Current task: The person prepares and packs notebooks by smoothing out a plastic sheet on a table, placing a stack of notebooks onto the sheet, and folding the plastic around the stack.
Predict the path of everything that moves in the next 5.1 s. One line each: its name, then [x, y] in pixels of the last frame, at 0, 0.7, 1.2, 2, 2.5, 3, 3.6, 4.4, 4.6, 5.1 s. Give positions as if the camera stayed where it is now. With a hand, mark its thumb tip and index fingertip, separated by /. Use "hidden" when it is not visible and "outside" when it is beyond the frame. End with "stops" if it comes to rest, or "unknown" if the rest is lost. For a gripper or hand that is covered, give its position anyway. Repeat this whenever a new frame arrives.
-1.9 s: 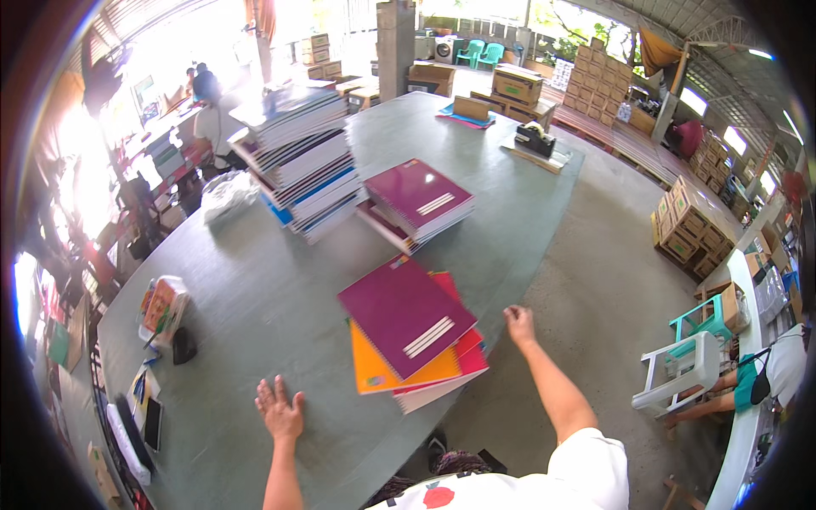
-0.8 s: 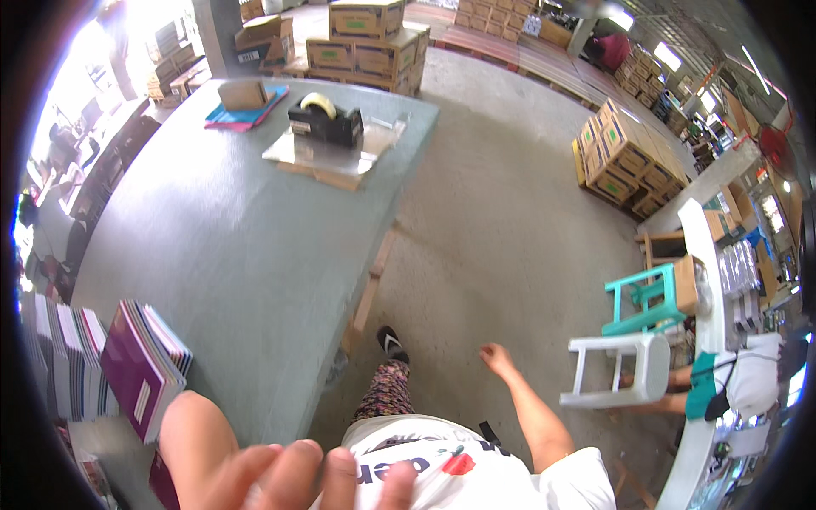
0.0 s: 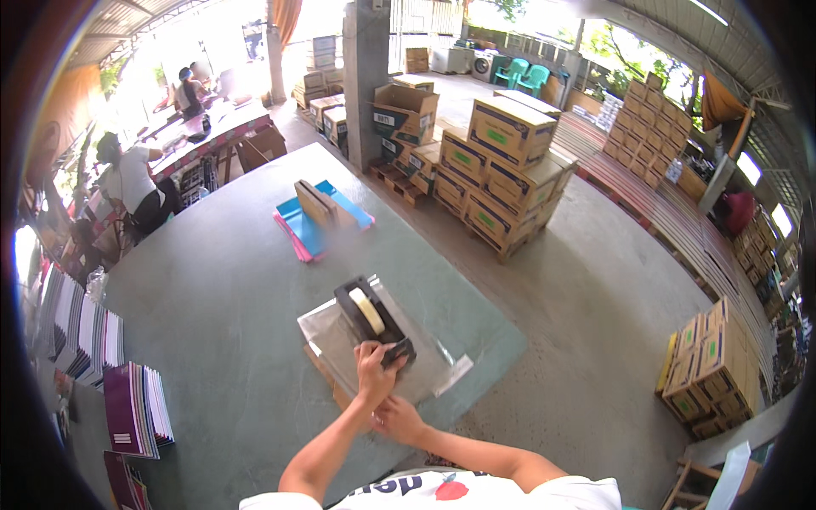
black tape dispenser: [374, 320] [279, 505] hidden hidden [90, 463] [91, 434] stops
clear plastic sheet: [376, 351] [361, 328] [230, 454] [128, 482] hidden hidden hidden hidden hidden hidden
left hand: [399, 361]/[390, 346] outside unknown
right hand: [367, 421]/[368, 411] [367, 354]/[360, 353] [201, 498]/[188, 473] [105, 482]/[103, 471] unknown

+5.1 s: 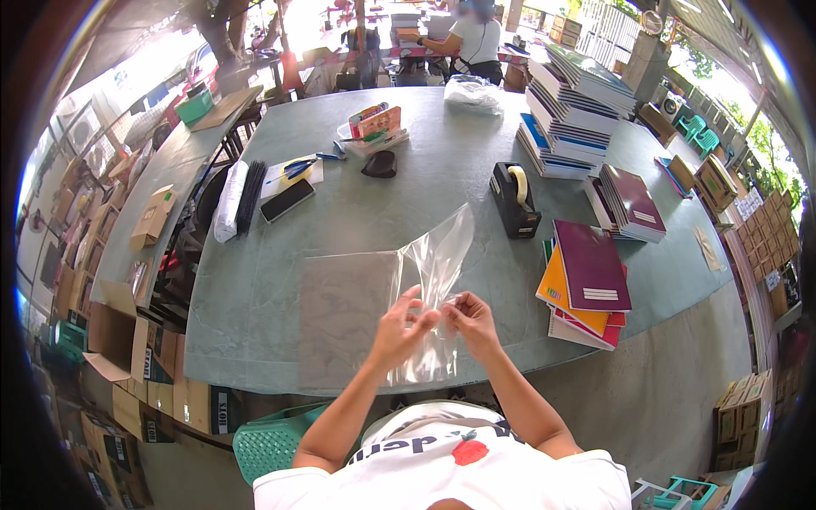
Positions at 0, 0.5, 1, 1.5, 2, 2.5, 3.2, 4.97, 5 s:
black tape dispenser: [514, 200] [514, 200] [514, 200] [514, 200] [514, 200] [514, 200] [514, 200] [468, 174] [467, 174]
clear plastic sheet: [389, 306] [397, 315] [386, 229] [383, 279] [410, 275] [410, 275] [410, 275] [499, 278] [500, 278]
stack of multicolored spiral notebooks: [588, 278] [588, 278] [588, 278] [588, 278] [588, 278] [585, 299] [648, 301] [657, 289] [657, 289]
left hand: [430, 312]/[420, 298] [408, 277]/[403, 285] [257, 279]/[261, 267] [308, 387]/[317, 358] [527, 286]/[521, 286] [569, 294]/[542, 281] [543, 257]/[538, 235] [477, 198]/[472, 185] [473, 197]/[467, 184]
right hand: [445, 304]/[449, 306] [459, 321]/[459, 302] [531, 265]/[504, 248] [461, 392]/[456, 367] [649, 302]/[641, 306] [612, 312]/[613, 311] [665, 310]/[672, 317] [588, 307]/[590, 290] [589, 307]/[590, 291]

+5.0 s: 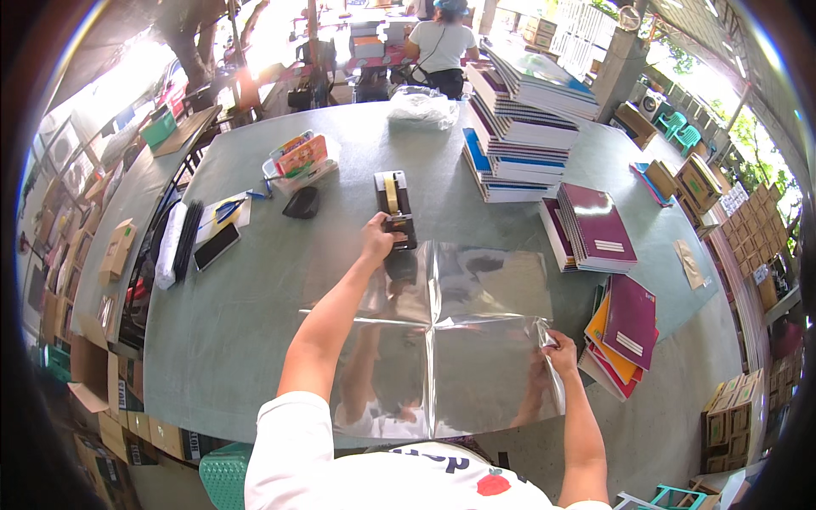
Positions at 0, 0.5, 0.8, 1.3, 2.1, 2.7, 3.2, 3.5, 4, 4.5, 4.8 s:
black tape dispenser: [395, 210] [390, 194] [392, 196] [271, 253] [271, 272] stops
clear plastic sheet: [432, 326] [395, 334] [417, 329] [448, 324] [401, 321] stops
stack of multicolored spiral notebooks: [624, 333] [624, 333] [624, 333] [624, 333] [624, 333] [624, 333] [624, 333] [624, 333] [624, 333] [602, 333] [603, 331]
left hand: [400, 238]/[393, 223] [391, 226]/[381, 214] [394, 207]/[385, 204] [257, 235]/[262, 241] [281, 293]/[268, 279] [647, 356]/[655, 348] [681, 354]/[687, 348] [675, 352]/[679, 347] [658, 369]/[659, 361] [578, 335]/[565, 325] [599, 309]/[571, 303]
right hand: [542, 352]/[544, 333] [513, 334]/[529, 305] [536, 345]/[546, 324] [563, 325]/[572, 308] [596, 332]/[610, 313] [647, 427]/[653, 420] [663, 410]/[664, 405] [670, 390]/[670, 385] [659, 376]/[653, 371] [628, 362]/[606, 370] [627, 358]/[612, 362]

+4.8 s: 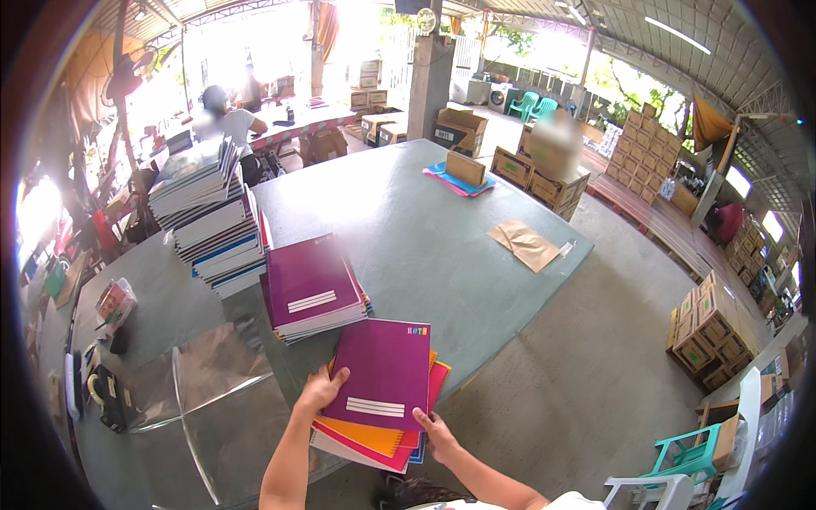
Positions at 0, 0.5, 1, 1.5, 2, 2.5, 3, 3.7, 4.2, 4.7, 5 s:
stack of multicolored spiral notebooks: [379, 385] [394, 400] [382, 410] [243, 381] [178, 416] [174, 425] [155, 417] [154, 418] [146, 423] stops
left hand: [343, 368]/[325, 367] [357, 405]/[350, 405] [280, 443]/[281, 416] [135, 408]/[105, 377] [150, 442]/[153, 469] [159, 454]/[129, 427] [147, 444]/[111, 418] [151, 448]/[130, 413] [158, 453]/[134, 420] [161, 463]/[131, 424] [154, 464]/[130, 424]
right hand: [412, 411]/[419, 412] [440, 398]/[426, 409] [389, 460]/[374, 430] [264, 466]/[258, 444] [214, 446]/[211, 438] [200, 396]/[216, 411] [176, 338]/[178, 370] [181, 429]/[188, 376] [164, 435]/[171, 373] [169, 432]/[179, 379] [171, 436]/[181, 391]

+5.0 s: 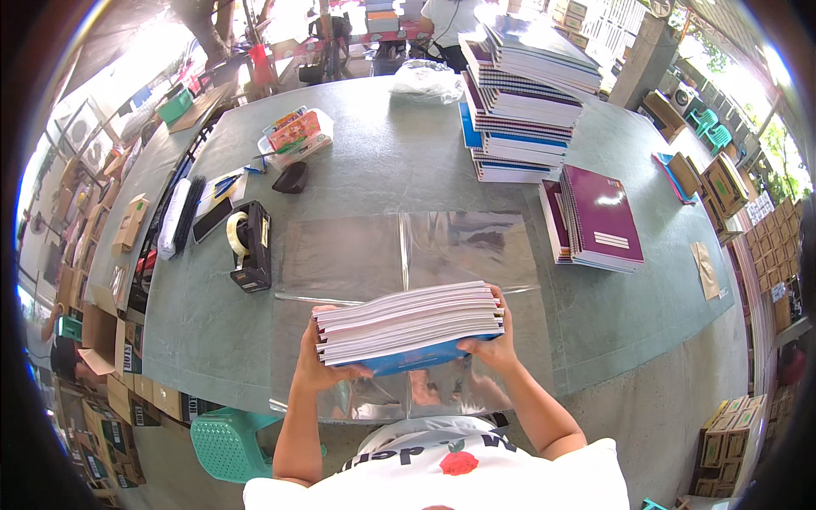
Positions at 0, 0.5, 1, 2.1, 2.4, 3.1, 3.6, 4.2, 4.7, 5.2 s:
stack of multicolored spiral notebooks: [409, 330] [411, 333] [418, 297] [420, 306] [415, 310] stops
left hand: [367, 376]/[334, 311] [380, 371]/[340, 317] [386, 337]/[377, 304] [393, 327]/[373, 318] [376, 325]/[363, 333] [377, 379]/[368, 362] [338, 396]/[328, 374] [197, 375]/[192, 369] [147, 342]/[145, 338] [131, 297]/[130, 296]
right hand: [456, 352]/[470, 288] [461, 352]/[475, 294] [452, 318]/[462, 301] [467, 308]/[472, 307] [481, 322]/[482, 305] [484, 360]/[486, 343] [518, 360]/[528, 344] [234, 340]/[231, 334] [189, 326]/[181, 322] [170, 310]/[171, 291]

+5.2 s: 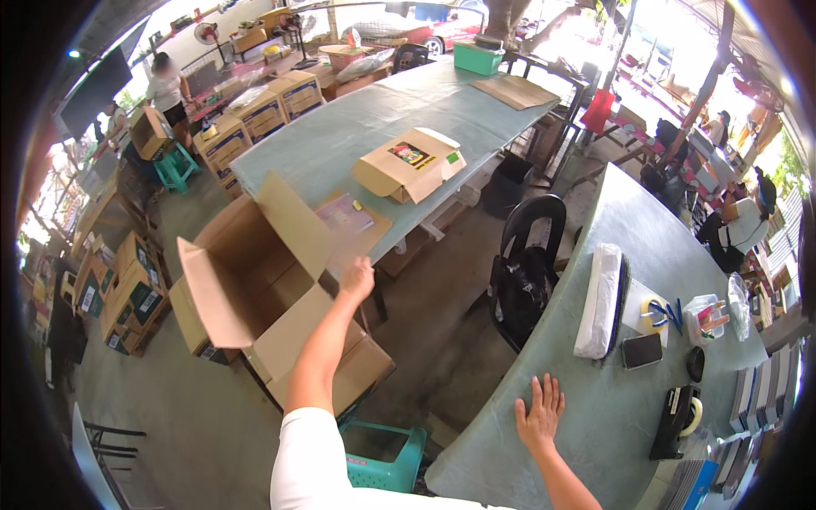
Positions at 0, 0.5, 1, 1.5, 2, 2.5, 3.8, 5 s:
lined spiral notebook with binder clip: [344, 217] [346, 216] [386, 220] [544, 357] [580, 467] stops
left hand: [367, 270]/[364, 266] [347, 242]/[341, 229] [354, 211]/[351, 208] [463, 276]/[474, 279] [552, 415]/[545, 414] [557, 424]/[550, 420] [553, 423]/[557, 421] [567, 430]/[570, 427]
right hand: [518, 404]/[535, 382] [520, 417]/[540, 394] [517, 413]/[537, 390] [550, 405]/[549, 388] [588, 462]/[602, 441] [601, 451]/[583, 447] [587, 457]/[578, 453] [588, 458]/[580, 454]

